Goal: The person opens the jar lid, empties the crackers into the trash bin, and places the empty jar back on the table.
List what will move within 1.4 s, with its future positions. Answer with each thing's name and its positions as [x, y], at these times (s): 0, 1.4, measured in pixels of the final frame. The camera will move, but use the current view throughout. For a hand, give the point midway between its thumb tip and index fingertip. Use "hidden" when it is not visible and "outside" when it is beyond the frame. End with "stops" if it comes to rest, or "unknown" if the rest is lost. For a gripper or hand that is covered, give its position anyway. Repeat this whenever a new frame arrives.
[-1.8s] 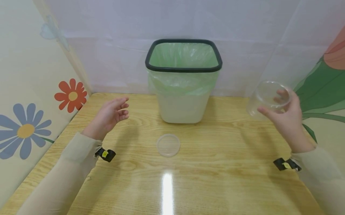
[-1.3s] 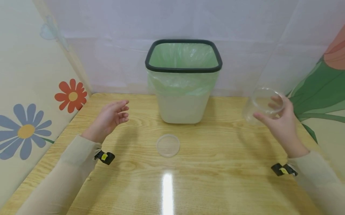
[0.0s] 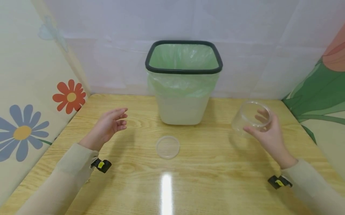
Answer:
clear plastic jar: [251, 118] [240, 135]
right hand: [247, 117] [235, 134]

